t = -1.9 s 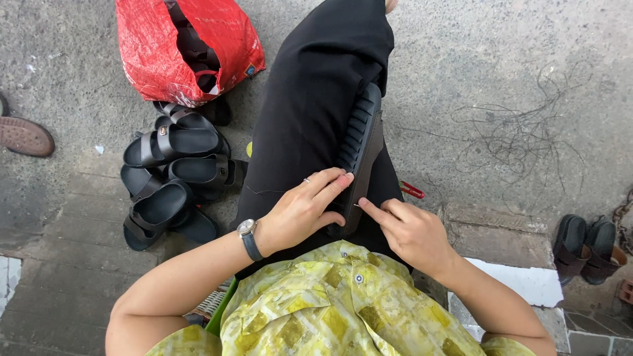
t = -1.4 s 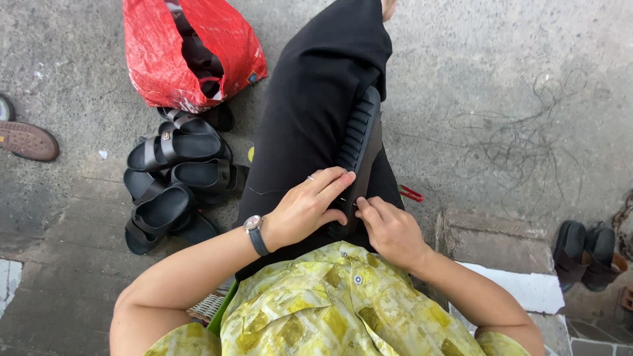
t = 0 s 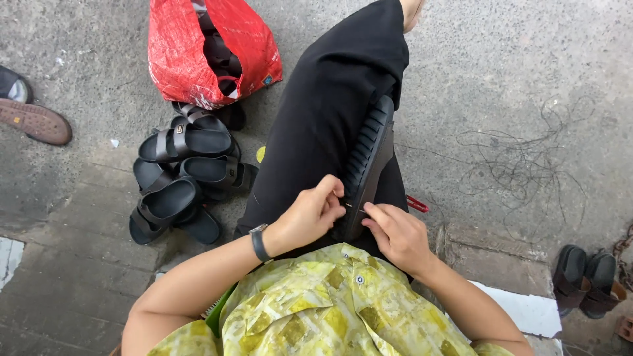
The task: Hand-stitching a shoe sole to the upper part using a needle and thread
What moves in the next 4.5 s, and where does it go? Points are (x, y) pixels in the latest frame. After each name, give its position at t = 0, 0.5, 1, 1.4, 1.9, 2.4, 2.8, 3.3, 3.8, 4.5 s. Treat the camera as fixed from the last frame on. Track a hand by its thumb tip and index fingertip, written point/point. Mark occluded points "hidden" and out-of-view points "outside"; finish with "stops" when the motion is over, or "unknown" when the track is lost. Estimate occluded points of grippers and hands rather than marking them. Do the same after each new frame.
black-soled sandal with brown strap: (369, 163) (373, 157) (373, 159) (379, 151) (375, 154) (374, 160) (374, 158) (374, 159) (372, 164) (373, 159)
wooden-handled stitching awl: (370, 214) (393, 238) (532, 205) (400, 234) (392, 212) (390, 214) (374, 206) (382, 211) (370, 208) (421, 229)
thin stitching thread: (338, 200) (285, 203) (279, 202) (366, 214) (330, 174) (281, 166) (281, 166) (281, 166) (286, 186) (288, 198)
left hand: (343, 213)/(345, 200) (366, 218)/(369, 218) (362, 238)/(355, 207) (357, 194)/(368, 206) (331, 123)/(326, 129) (355, 221)/(363, 168) (357, 221)/(367, 165) (352, 222)/(365, 170) (355, 224)/(338, 217) (368, 215)/(378, 206)
right hand: (366, 222)/(365, 206) (403, 238)/(385, 227) (527, 196)/(526, 179) (384, 232)/(375, 221) (390, 218)/(376, 200) (391, 221)/(371, 201) (367, 209)/(367, 199) (385, 219)/(369, 198) (370, 215)/(370, 194) (414, 235)/(395, 217)

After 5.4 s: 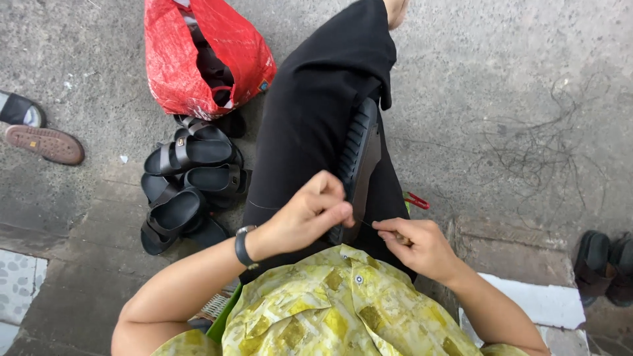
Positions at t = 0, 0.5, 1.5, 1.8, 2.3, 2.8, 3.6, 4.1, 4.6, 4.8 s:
wooden-handled stitching awl: (400, 238) (383, 212) (365, 206) (365, 209) (428, 228) (376, 220) (459, 237) (399, 233) (385, 205) (385, 204)
thin stitching thread: (362, 222) (315, 170) (273, 185) (258, 203) (271, 206) (271, 205) (372, 207) (362, 214) (316, 160) (269, 182)
left hand: (348, 211)/(350, 221) (304, 135)/(312, 132) (348, 223)/(352, 175) (340, 223)/(345, 223) (355, 213)/(368, 197) (356, 230)/(356, 221) (344, 228)/(340, 221) (341, 183)/(356, 196) (295, 108)/(301, 108) (343, 196)/(354, 159)
right hand: (382, 233)/(374, 224) (382, 218)/(364, 198) (361, 213)/(360, 199) (359, 214)/(361, 198) (407, 231)/(385, 212) (379, 226)/(375, 223) (488, 211)/(475, 204) (380, 227)/(372, 218) (385, 213)/(370, 193) (384, 211)/(364, 194)

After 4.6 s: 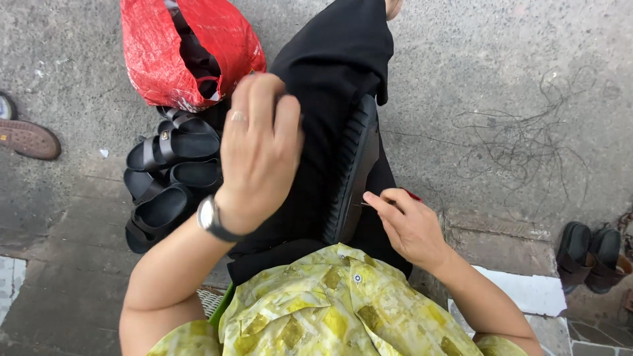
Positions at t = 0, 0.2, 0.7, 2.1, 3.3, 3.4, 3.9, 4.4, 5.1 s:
black-soled sandal with brown strap: (353, 168) (361, 160) (359, 162) (353, 164) (357, 159) (358, 154) (352, 147) (356, 161) (347, 162)
wooden-handled stitching awl: (382, 207) (382, 206) (364, 200) (441, 249) (395, 224) (394, 221) (382, 196) (382, 201) (355, 190)
thin stitching thread: (313, 163) (263, 186) (263, 186) (264, 208) (357, 206) (357, 202) (310, 182) (264, 162) (247, 199)
left hand: (292, 111)/(298, 110) (340, 200)/(353, 162) (347, 214)/(352, 168) (342, 224)/(347, 221) (337, 182)/(357, 194) (337, 141)/(358, 164) (325, 175)/(341, 146) (346, 207)/(347, 158) (332, 195)/(335, 182)
right hand: (382, 214)/(367, 195) (381, 212)/(361, 196) (366, 208)/(357, 194) (436, 228)/(427, 248) (376, 220)/(368, 212) (373, 215)/(365, 209) (381, 200)/(360, 191) (378, 205)/(359, 187) (357, 202)/(356, 184)

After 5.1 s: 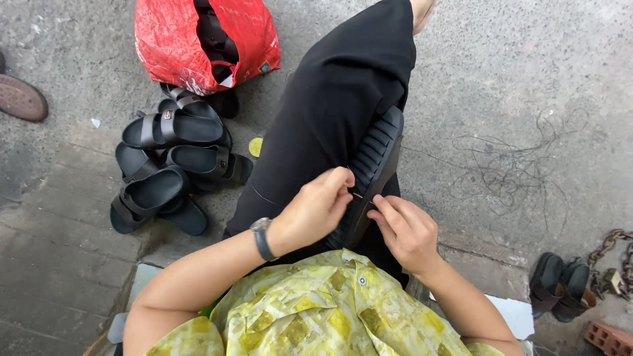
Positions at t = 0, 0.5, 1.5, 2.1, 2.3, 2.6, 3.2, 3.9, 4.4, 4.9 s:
black-soled sandal with brown strap: (372, 173) (377, 168) (326, 176) (356, 171) (368, 172) (366, 173) (364, 176) (372, 169) (379, 172) (395, 168)
wooden-handled stitching awl: (374, 202) (395, 234) (390, 231) (384, 212) (385, 211) (371, 210) (367, 204) (379, 219) (404, 231) (402, 215)
thin stitching thread: (265, 197) (269, 193) (328, 206) (274, 168) (274, 168) (274, 168) (257, 186) (277, 194) (270, 193) (365, 183)
left hand: (351, 203)/(356, 192) (373, 215)/(377, 206) (270, 176)/(268, 188) (336, 214)/(340, 186) (348, 214)/(355, 182) (343, 220)/(350, 185) (345, 196)/(345, 192) (363, 221)/(354, 228) (367, 221)/(345, 217) (396, 112)/(380, 143)
right hand: (373, 213)/(377, 196) (403, 236)/(388, 224) (380, 227)/(380, 216) (386, 218)/(373, 201) (388, 221)/(372, 200) (371, 214)/(364, 197) (366, 212)/(370, 195) (388, 227)/(379, 225) (384, 229)/(388, 206) (390, 211)/(381, 199)

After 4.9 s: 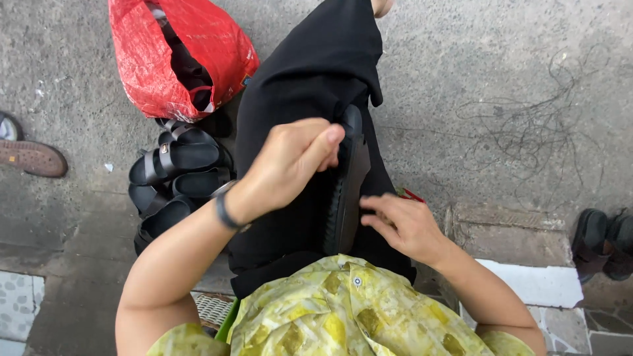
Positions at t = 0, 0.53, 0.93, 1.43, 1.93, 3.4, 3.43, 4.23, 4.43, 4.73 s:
black-soled sandal with brown strap: (348, 178) (348, 177) (348, 173) (334, 182) (337, 181) (343, 177) stops
wooden-handled stitching awl: (384, 216) (383, 206) (360, 203) (373, 208) (364, 212) (377, 236) (409, 247) (389, 221) (381, 203) (383, 203)
thin stitching thread: (341, 188) (254, 176) (254, 176) (239, 203) (250, 210) (255, 215) (255, 215) (342, 187) (307, 162) (254, 186)
left hand: (334, 122)/(330, 154) (341, 214)/(338, 176) (344, 217)/(342, 175) (327, 231)/(319, 224) (332, 229)/(327, 215) (342, 233)/(339, 227) (341, 232)/(338, 227) (337, 110)/(350, 144) (300, 115)/(295, 114) (338, 212)/(340, 174)
right hand: (371, 213)/(359, 203) (381, 212)/(357, 196) (360, 209)/(357, 196) (368, 214)/(357, 199) (362, 214)/(340, 198) (394, 234)/(378, 227) (418, 237)/(401, 233) (368, 207)/(356, 202) (379, 210)/(360, 193) (380, 209)/(358, 192)

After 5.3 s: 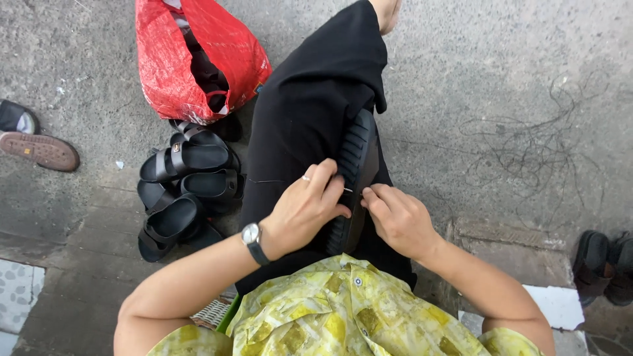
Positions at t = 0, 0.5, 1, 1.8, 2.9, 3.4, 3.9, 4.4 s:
wooden-handled stitching awl: (368, 197) (376, 197) (377, 204) (398, 221) (399, 215) (394, 206) (391, 192) (389, 191)
thin stitching thread: (263, 181) (255, 200) (270, 198) (276, 197) (265, 198) (348, 173) (284, 150) (284, 150)
left hand: (350, 210)/(340, 185) (343, 197)/(342, 189) (355, 212)/(351, 216) (368, 217)/(365, 216) (352, 203)/(331, 207) (348, 78)/(356, 129) (348, 200)/(356, 158) (355, 199)/(357, 156)
right hand: (368, 201)/(363, 192) (381, 205)/(367, 187) (383, 213)/(373, 204) (378, 218)/(375, 217) (377, 219)/(379, 189) (374, 199)/(365, 197) (387, 196)/(365, 180) (390, 194)/(369, 178)

